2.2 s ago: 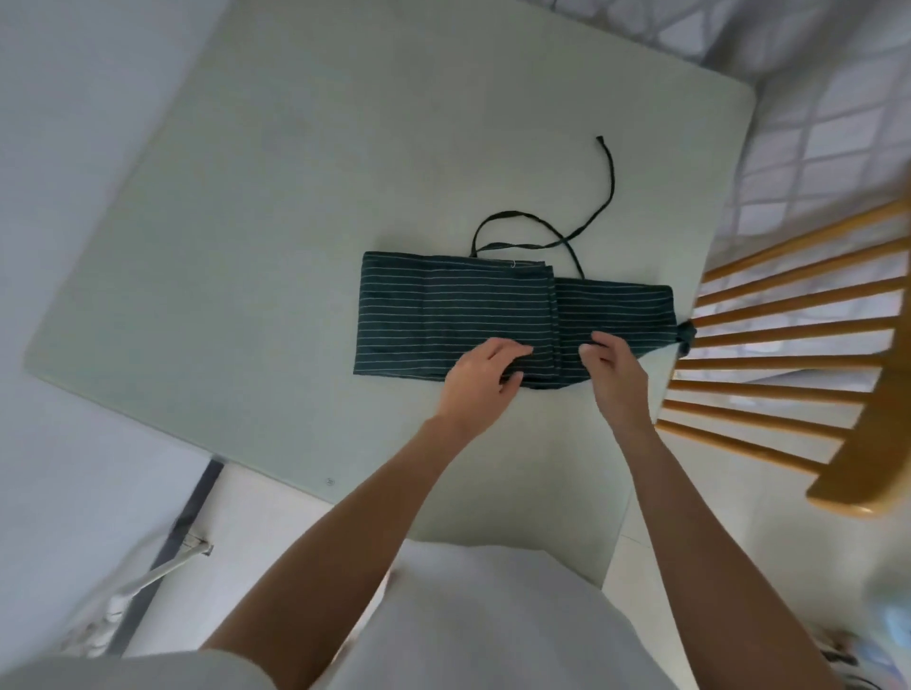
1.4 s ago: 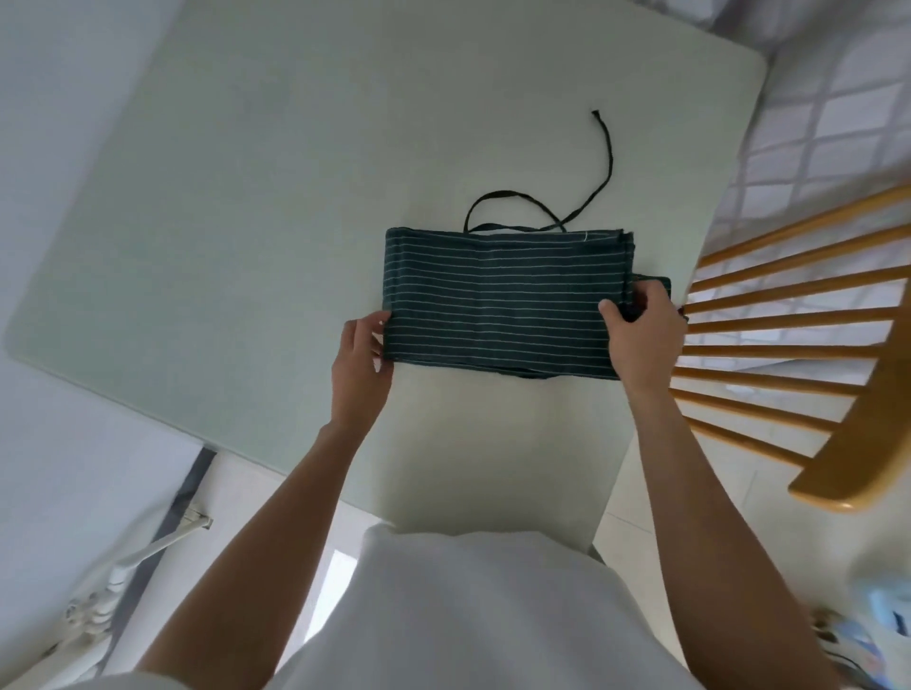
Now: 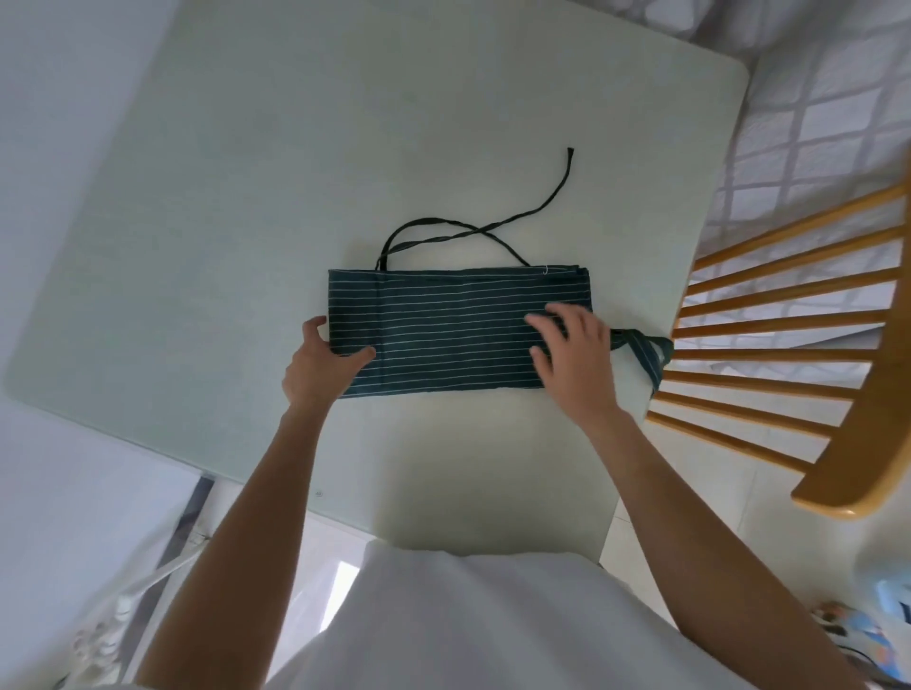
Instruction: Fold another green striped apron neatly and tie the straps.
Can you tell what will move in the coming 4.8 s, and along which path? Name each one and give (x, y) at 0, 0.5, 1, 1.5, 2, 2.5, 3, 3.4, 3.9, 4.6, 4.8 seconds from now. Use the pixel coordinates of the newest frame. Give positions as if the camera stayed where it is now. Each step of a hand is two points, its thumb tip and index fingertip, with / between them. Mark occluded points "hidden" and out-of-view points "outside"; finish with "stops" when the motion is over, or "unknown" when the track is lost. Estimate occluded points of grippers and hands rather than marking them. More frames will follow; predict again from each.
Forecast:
green striped apron: (460, 329) (506, 326) (541, 330) (542, 344) (561, 383) (560, 387) (572, 368) (573, 359) (525, 373) (526, 363) (518, 379)
left hand: (373, 348)/(325, 321) (454, 317)/(435, 287) (537, 333)/(532, 307) (485, 324)/(481, 315) (513, 417)/(527, 351) (496, 433)/(535, 369) (521, 406)/(531, 336) (545, 320)/(519, 314) (515, 386)/(507, 348) (511, 396)/(508, 337) (500, 413)/(503, 354)
right hand: (538, 346)/(535, 316) (486, 376)/(478, 345) (592, 338)/(605, 332) (611, 343)/(617, 307) (591, 407)/(622, 388) (555, 458)/(572, 435) (604, 402)/(605, 390) (625, 358)/(639, 354) (543, 405)/(560, 410) (530, 396)/(554, 346) (528, 421)/(550, 355)

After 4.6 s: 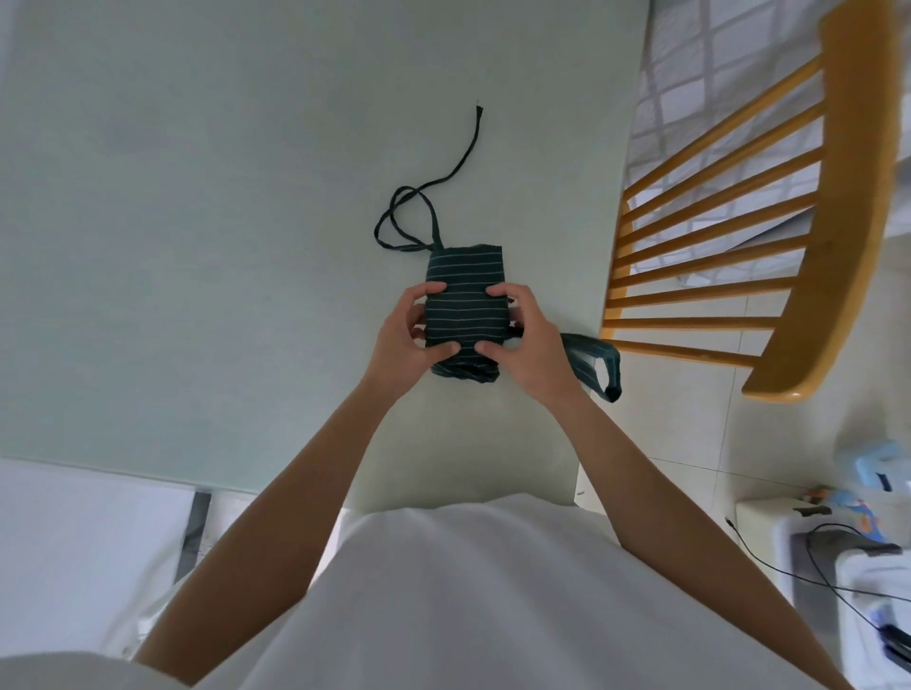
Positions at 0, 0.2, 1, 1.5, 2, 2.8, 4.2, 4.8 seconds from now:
green striped apron: (465, 312) (462, 330) (470, 363) (563, 264) (544, 297) (531, 255) (493, 231) (493, 232)
left hand: (457, 348)/(442, 289) (451, 367)/(442, 307) (458, 385)/(457, 339) (427, 343)/(436, 356) (437, 361)/(441, 351) (432, 304)/(466, 289) (468, 242)/(472, 228) (477, 293)/(449, 287)
right hand: (475, 345)/(489, 289) (481, 370)/(488, 300) (482, 378)/(490, 345) (551, 291)/(570, 272) (556, 310)/(582, 270) (536, 298)/(542, 248) (507, 246)/(533, 215) (487, 253)/(481, 259)

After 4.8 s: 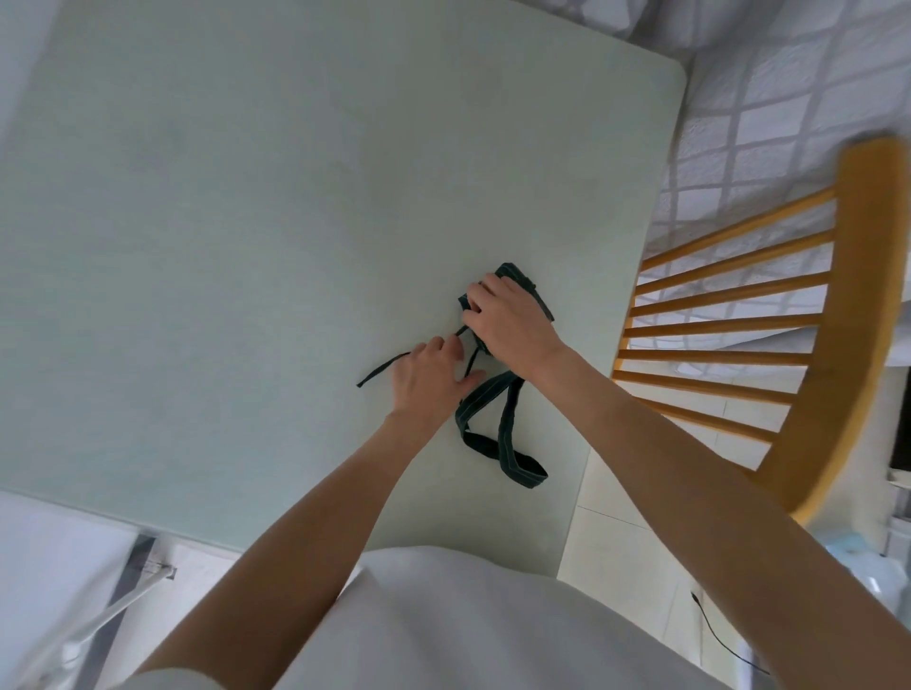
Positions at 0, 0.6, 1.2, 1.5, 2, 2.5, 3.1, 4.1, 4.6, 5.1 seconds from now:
green striped apron: (507, 307) (506, 320) (485, 335) (478, 335) (480, 334) (480, 338) (472, 338) (446, 362) (444, 369) (423, 455)
left hand: (482, 365)/(455, 353) (440, 314)/(436, 315) (431, 316)/(433, 320) (436, 359)/(443, 343) (441, 348)/(447, 344) (448, 340)/(454, 333) (416, 329)/(411, 337) (393, 398)/(411, 375) (414, 497)/(424, 494) (363, 477)/(380, 465)
right hand: (498, 327)/(492, 335) (478, 336)/(473, 329) (436, 341)/(454, 352) (441, 350)/(441, 348) (463, 337)/(457, 341) (470, 335)/(459, 327) (455, 343)/(453, 344) (493, 416)/(509, 377) (498, 501)/(500, 496) (482, 469)/(493, 459)

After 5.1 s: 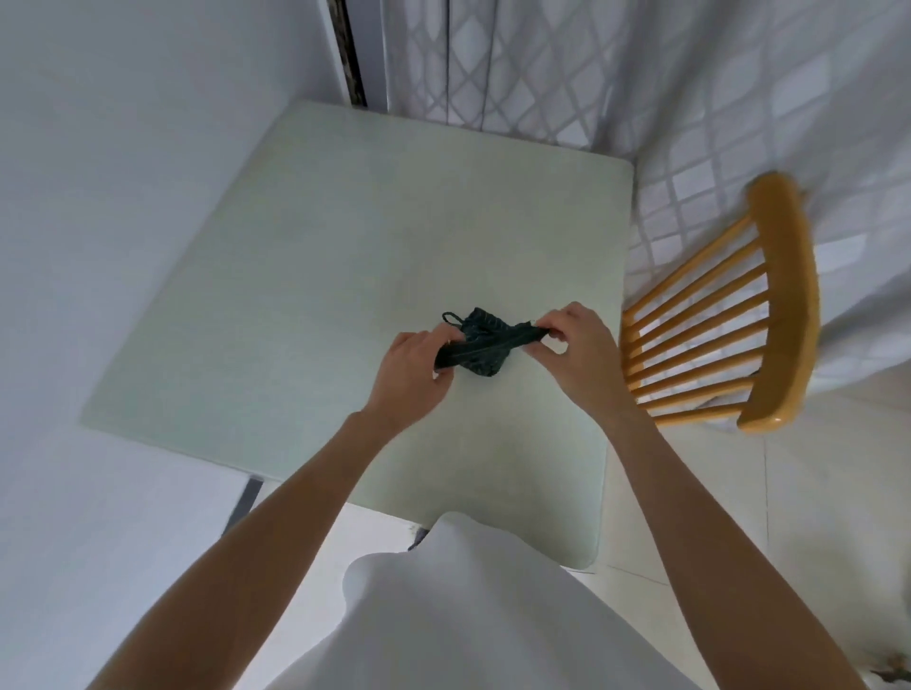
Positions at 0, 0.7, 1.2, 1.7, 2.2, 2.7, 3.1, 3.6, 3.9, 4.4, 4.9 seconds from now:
green striped apron: (483, 343) (368, 412) (32, 342) outside outside outside outside outside outside outside outside
left hand: (443, 360)/(455, 345) (240, 227)/(211, 219) outside unknown
right hand: (523, 341)/(530, 336) (273, 235)/(292, 210) outside unknown

